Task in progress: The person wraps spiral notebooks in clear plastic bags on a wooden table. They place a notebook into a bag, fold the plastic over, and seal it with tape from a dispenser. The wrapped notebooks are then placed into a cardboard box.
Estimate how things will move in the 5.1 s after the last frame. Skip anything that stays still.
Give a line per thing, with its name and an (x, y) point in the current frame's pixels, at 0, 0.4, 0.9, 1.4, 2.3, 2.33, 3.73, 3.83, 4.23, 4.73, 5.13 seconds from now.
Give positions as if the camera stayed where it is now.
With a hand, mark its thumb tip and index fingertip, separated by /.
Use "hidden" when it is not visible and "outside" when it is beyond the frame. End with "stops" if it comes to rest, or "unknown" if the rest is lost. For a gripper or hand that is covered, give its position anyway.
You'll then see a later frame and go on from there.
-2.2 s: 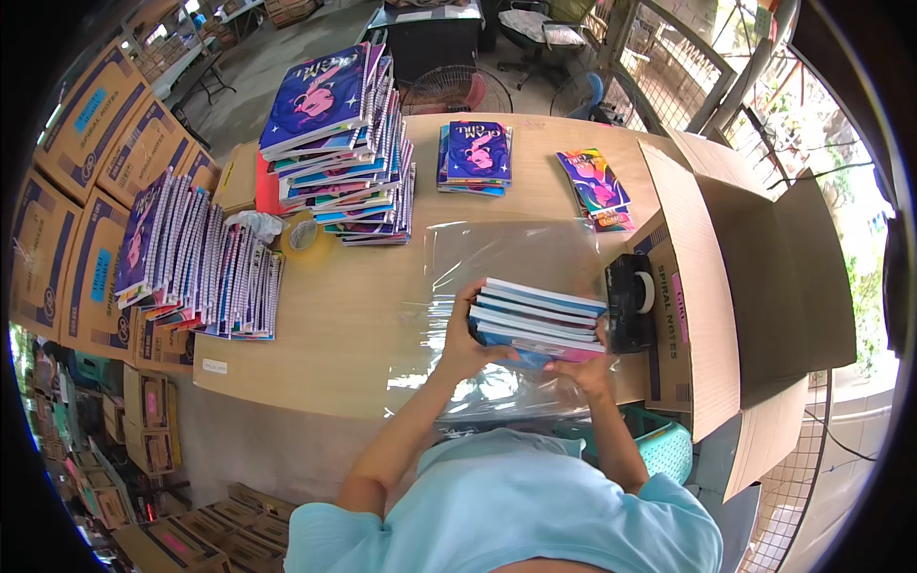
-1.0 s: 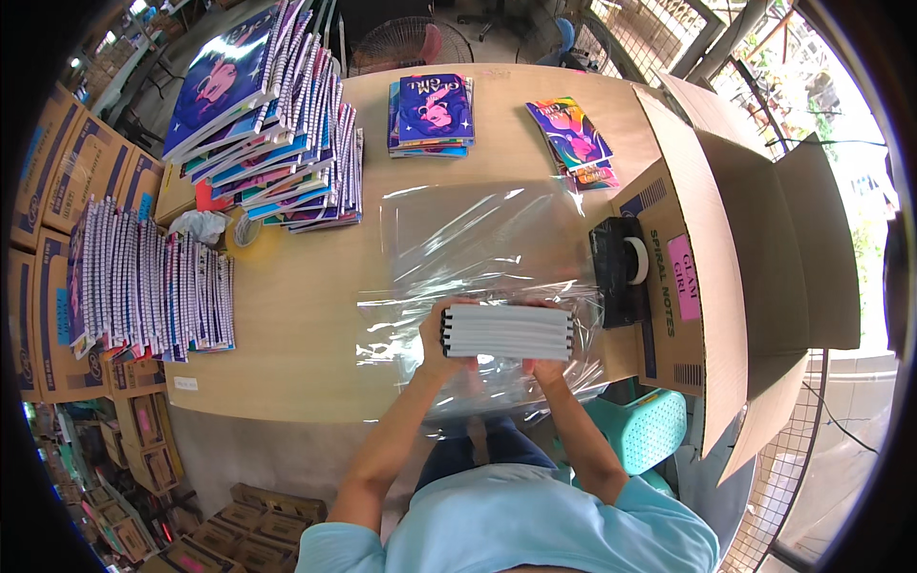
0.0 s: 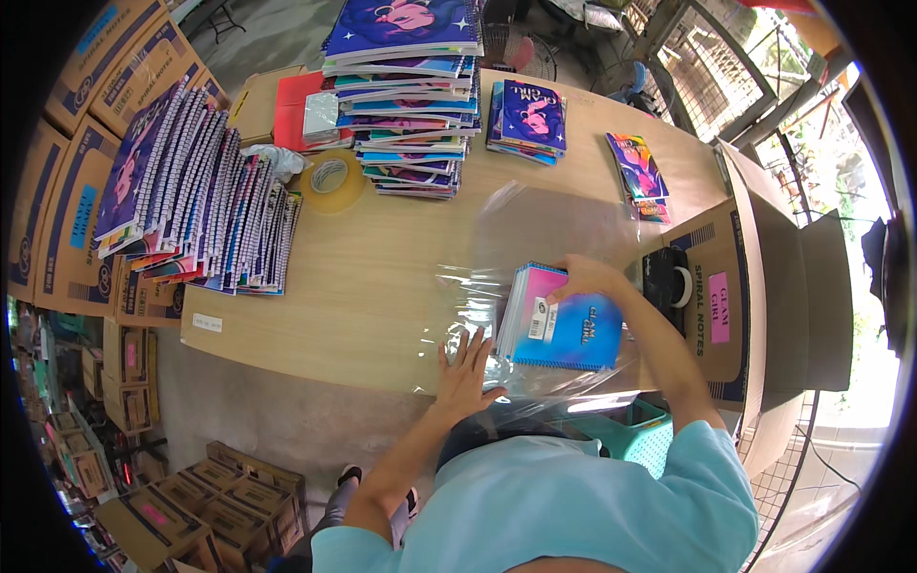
left hand: (505, 391)/(487, 340) (503, 393)/(486, 341) (492, 422)/(499, 405) (500, 363)/(498, 349) (552, 371)/(565, 332) (553, 370)/(565, 331) (552, 378)/(559, 338) (553, 377)/(558, 337) (551, 367)/(551, 331) (561, 368)/(568, 331) (559, 363)/(563, 326)
right hand: (551, 302)/(546, 277) (535, 295)/(540, 276) (532, 292)/(540, 258) (573, 394)/(574, 382) (640, 332)/(646, 311) (643, 327)/(649, 312) (563, 218)/(561, 208) (565, 215)/(561, 204) (561, 219)/(558, 203) (567, 276)/(558, 270) (559, 314)/(551, 305)

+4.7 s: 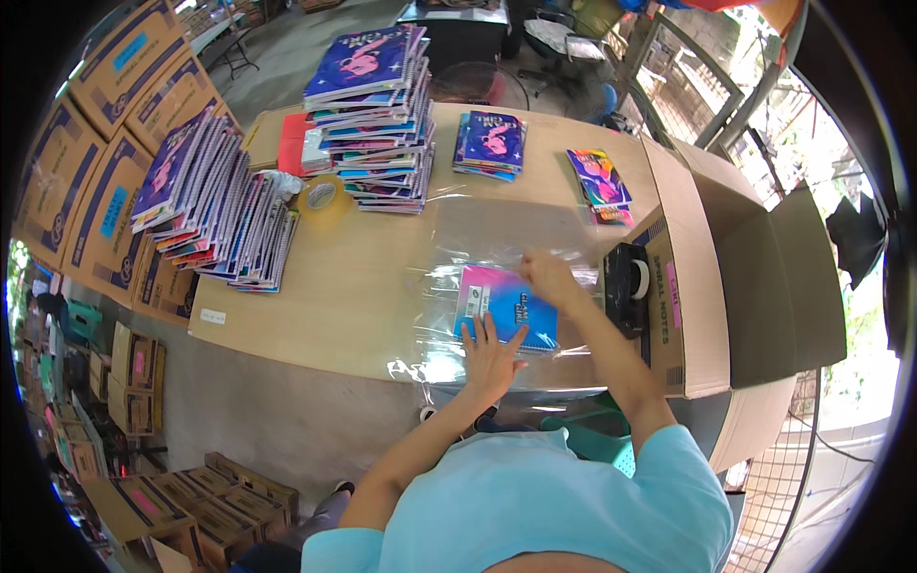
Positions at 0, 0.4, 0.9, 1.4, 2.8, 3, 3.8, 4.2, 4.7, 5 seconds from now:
left hand: (524, 364)/(528, 326) (525, 361)/(527, 325) (516, 344)/(507, 314) (521, 341)/(506, 309) (514, 344)/(513, 315) (519, 349)/(531, 324) (522, 354)/(531, 326) (532, 368)/(533, 327) (492, 351)/(488, 317) (482, 364)/(467, 350)
right hand: (527, 275)/(520, 271) (519, 311)/(512, 302) (514, 319)/(508, 308) (508, 320)/(506, 314) (516, 356)/(527, 324) (533, 365)/(539, 335) (636, 338)/(634, 342) (546, 318)/(543, 305) (519, 330)/(513, 267) (498, 294)/(502, 253)

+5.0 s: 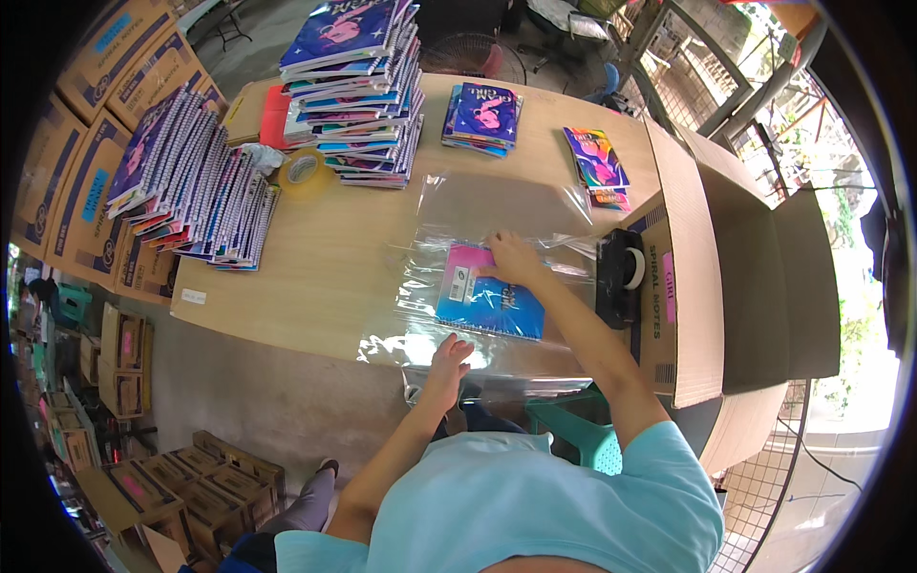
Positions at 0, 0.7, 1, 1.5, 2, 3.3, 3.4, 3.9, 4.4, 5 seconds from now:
stack of blue and pink spiral notebooks: (491, 292) (514, 291) (506, 306) (502, 311) (510, 308) (505, 314) (506, 314) (503, 308) stops
clear plastic wrapping sheet: (491, 295) (512, 284) (505, 295) (501, 300) (508, 305) stops
left hand: (463, 348)/(447, 333) (511, 348)/(456, 297) (494, 350)/(438, 296) (499, 343)/(445, 308) (478, 364)/(491, 321) (516, 355)/(530, 315) (515, 353)/(525, 313) (510, 358)/(516, 316) (506, 357)/(516, 316) (504, 353)/(512, 314)
right hand: (479, 274)/(484, 231) (526, 316)/(552, 259) (549, 320)/(582, 263) (518, 332)/(527, 315) (599, 341)/(574, 311) (512, 305)/(509, 293) (508, 283)/(504, 265) (594, 279)/(606, 261) (637, 297)/(634, 305) (604, 308)/(619, 256)

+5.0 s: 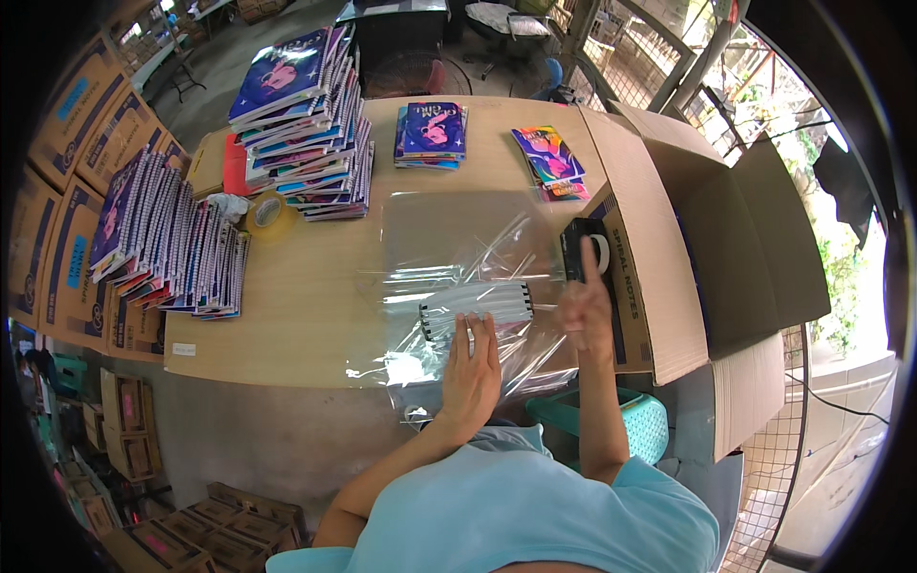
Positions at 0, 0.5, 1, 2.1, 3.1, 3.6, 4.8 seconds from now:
left hand: (484, 356)/(484, 318) (468, 372)/(488, 326) (467, 312)/(456, 275) (462, 304)/(450, 285) (471, 329)/(490, 275) (473, 337)/(487, 287) (496, 326)/(482, 283)
right hand: (573, 298)/(582, 246) (494, 302)/(515, 223) (522, 306)/(527, 291) (504, 296)/(508, 282) (507, 347)/(489, 330) (607, 278)/(605, 286) (456, 368)/(455, 374)

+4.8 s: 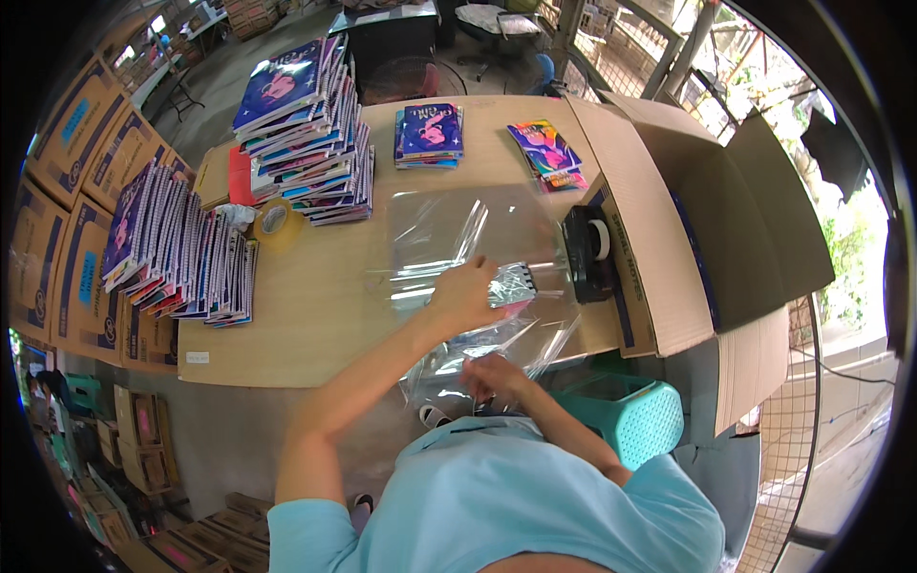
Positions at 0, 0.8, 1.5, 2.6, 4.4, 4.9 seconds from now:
stack of blue and pink spiral notebooks: (484, 292) (450, 315) (458, 314) (469, 310) stops
clear plastic wrapping sheet: (484, 309) (448, 316) (455, 315) (469, 315) stops
left hand: (500, 314)/(484, 273) (405, 333)/(422, 291) (438, 344)/(397, 305) (435, 369)/(455, 318) (436, 367)/(467, 325) (437, 369)/(467, 324)
right hand: (464, 360)/(464, 367) (501, 367)/(473, 321) (521, 352)/(520, 347) (527, 322)/(508, 305) (515, 430)/(498, 416) (514, 379)/(508, 372)

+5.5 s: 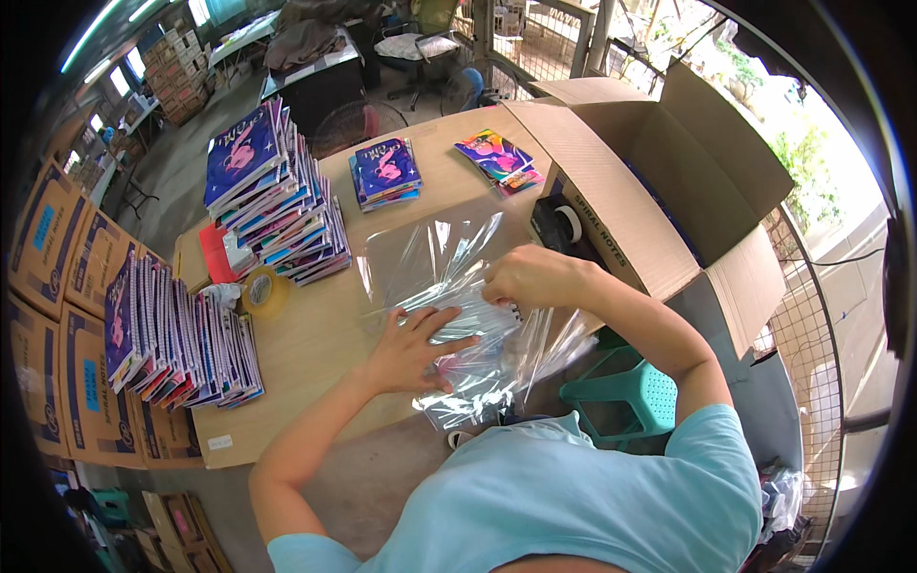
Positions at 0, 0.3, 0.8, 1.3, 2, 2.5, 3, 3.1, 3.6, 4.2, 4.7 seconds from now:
left hand: (447, 392)/(476, 340) (433, 399)/(473, 343) (434, 400)/(478, 348) (450, 377)/(455, 331) (441, 396)/(454, 347) (445, 395)/(453, 347) (442, 394)/(454, 347) (443, 395)/(455, 348) (450, 376)/(460, 341) (459, 345)/(444, 327) (462, 334)/(442, 326)
right hand: (513, 302)/(504, 296) (481, 320)/(480, 314) (459, 337)/(456, 331) (455, 330)/(433, 236) (565, 244)/(569, 242) (590, 244)/(594, 248) (568, 287)/(564, 278) (554, 278)/(551, 252) (453, 322)/(450, 241) (488, 334)/(484, 316) (483, 328)/(487, 304)

